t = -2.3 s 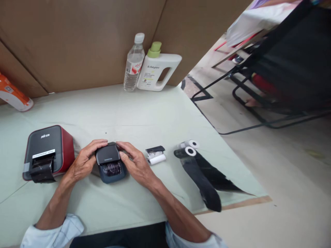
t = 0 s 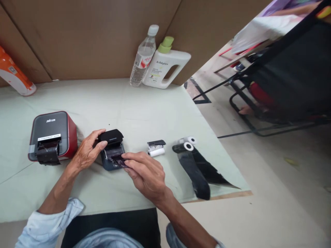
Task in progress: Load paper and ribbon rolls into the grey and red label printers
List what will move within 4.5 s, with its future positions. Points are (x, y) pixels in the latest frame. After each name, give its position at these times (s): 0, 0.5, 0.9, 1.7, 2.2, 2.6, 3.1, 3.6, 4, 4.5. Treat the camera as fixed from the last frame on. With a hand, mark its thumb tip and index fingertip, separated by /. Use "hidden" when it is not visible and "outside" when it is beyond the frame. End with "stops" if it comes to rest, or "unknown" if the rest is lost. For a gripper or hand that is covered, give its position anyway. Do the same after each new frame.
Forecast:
grey label printer with black lid: (112, 149) (113, 150) (113, 150) (114, 151) (111, 150) (113, 151) (102, 154) (103, 152) (105, 153) (109, 158)
small crinkled black ribbon roll: (116, 158) (121, 175) (144, 160) (139, 156) stops
left hand: (106, 141)/(107, 131) (107, 140)/(107, 131) (109, 145)/(109, 134) (109, 159)/(110, 138) (106, 156)/(106, 134) (107, 157)/(101, 133) (108, 162)/(97, 130) (112, 171)/(96, 131) (114, 177)/(96, 131) (116, 183)/(96, 137)
right hand: (127, 167)/(121, 167) (135, 174)/(130, 175) (146, 160)/(144, 151) (113, 162)/(123, 136) (106, 163)/(118, 134) (108, 163)/(122, 134) (107, 156)/(107, 135) (108, 158)/(110, 135) (111, 167)/(111, 136) (119, 177)/(116, 139)

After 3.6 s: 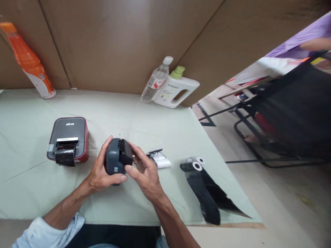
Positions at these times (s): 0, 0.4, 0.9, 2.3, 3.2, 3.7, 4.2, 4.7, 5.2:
grey label printer with black lid: (118, 158) (120, 159) (125, 165) (126, 173) (132, 178) (131, 179) (131, 179) (129, 177) (127, 176)
left hand: (127, 178)/(111, 137) (128, 184)/(112, 137) (128, 191)/(114, 143) (124, 198)/(121, 152) (132, 207)/(127, 156) (130, 209)/(124, 156) (130, 206)/(124, 156) (126, 203)/(126, 158) (126, 201)/(126, 159)
right hand: (125, 164)/(125, 143) (128, 173)/(127, 144) (135, 185)/(134, 147) (139, 190)/(129, 156) (152, 196)/(135, 157) (138, 204)/(137, 161) (140, 201)/(139, 161) (138, 196)/(134, 161) (136, 192)/(131, 159)

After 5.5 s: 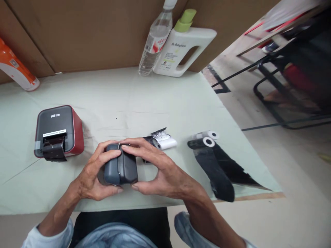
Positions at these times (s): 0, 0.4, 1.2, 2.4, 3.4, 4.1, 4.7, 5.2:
grey label printer with black lid: (120, 165) (119, 165) (119, 165) (118, 164) (126, 165) (125, 167) (122, 170) (112, 171)
left hand: (124, 192)/(122, 154) (124, 193)/(122, 155) (123, 190)/(121, 155) (122, 185)/(120, 157) (117, 175)/(121, 147) (117, 176)/(117, 145) (112, 177)/(113, 148) (106, 182)/(101, 145)
right hand: (131, 181)/(119, 149) (128, 191)/(119, 148) (126, 186)/(119, 147) (121, 187)/(118, 148) (134, 180)/(124, 153) (133, 181)/(128, 152) (129, 187)/(125, 154) (115, 195)/(116, 158)

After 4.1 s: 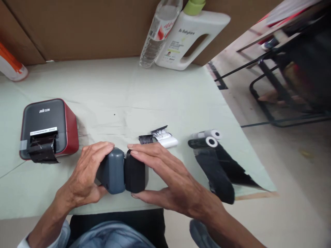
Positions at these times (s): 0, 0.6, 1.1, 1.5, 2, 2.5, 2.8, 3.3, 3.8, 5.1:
grey label printer with black lid: (124, 171) (120, 174) (109, 175) (105, 176) (106, 174) (106, 169) (107, 167) (111, 170) stops
left hand: (114, 179)/(114, 146) (108, 179)/(110, 150) (101, 185)/(96, 146) (101, 186)/(92, 147) (103, 182)/(94, 144) (112, 182)/(91, 141) (116, 186)/(93, 141) (120, 190)/(96, 141) (117, 188)/(98, 142) (114, 186)/(102, 141)
right hand: (132, 186)/(127, 154) (127, 193)/(124, 157) (112, 203)/(114, 162) (105, 205)/(110, 165) (105, 198)/(115, 155) (106, 194)/(113, 149) (106, 192)/(113, 146) (109, 190)/(115, 149) (114, 190)/(116, 156) (116, 186)/(118, 150)

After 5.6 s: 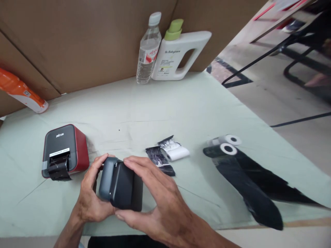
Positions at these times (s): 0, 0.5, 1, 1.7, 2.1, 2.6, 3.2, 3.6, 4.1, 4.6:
grey label printer with black lid: (119, 184) (121, 182) (121, 185) (121, 183) (121, 178) (119, 175) (118, 176) stops
left hand: (122, 200)/(107, 156) (125, 201)/(107, 156) (126, 205)/(108, 156) (126, 206)/(107, 157) (126, 200)/(110, 153) (123, 196)/(114, 151) (113, 196)/(115, 153) (115, 198)/(114, 153) stops
right hand: (124, 201)/(123, 165) (124, 200)/(123, 163) (124, 204)/(121, 164) (125, 199)/(122, 162) (123, 194)/(125, 158) (123, 192)/(122, 156) (120, 194)/(119, 157) (120, 195)/(120, 158) stops

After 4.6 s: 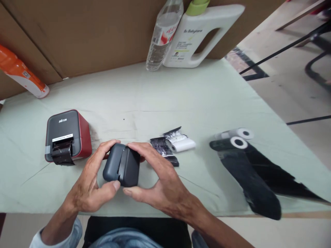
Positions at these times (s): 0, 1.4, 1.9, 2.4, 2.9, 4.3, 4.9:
grey label printer with black lid: (122, 165) (120, 168) (118, 169) (117, 168) stops
left hand: (119, 183)/(118, 143) (110, 179)/(118, 146) (112, 176)/(124, 158) (111, 174)/(116, 161) (111, 177)/(116, 160) (116, 190)/(122, 152) (117, 193)/(118, 154)
right hand: (123, 182)/(125, 146) (122, 184)/(121, 151) (120, 185)/(116, 148) (117, 186)/(114, 146) (116, 185)/(112, 145) (116, 185)/(114, 146) (115, 186)/(113, 148)

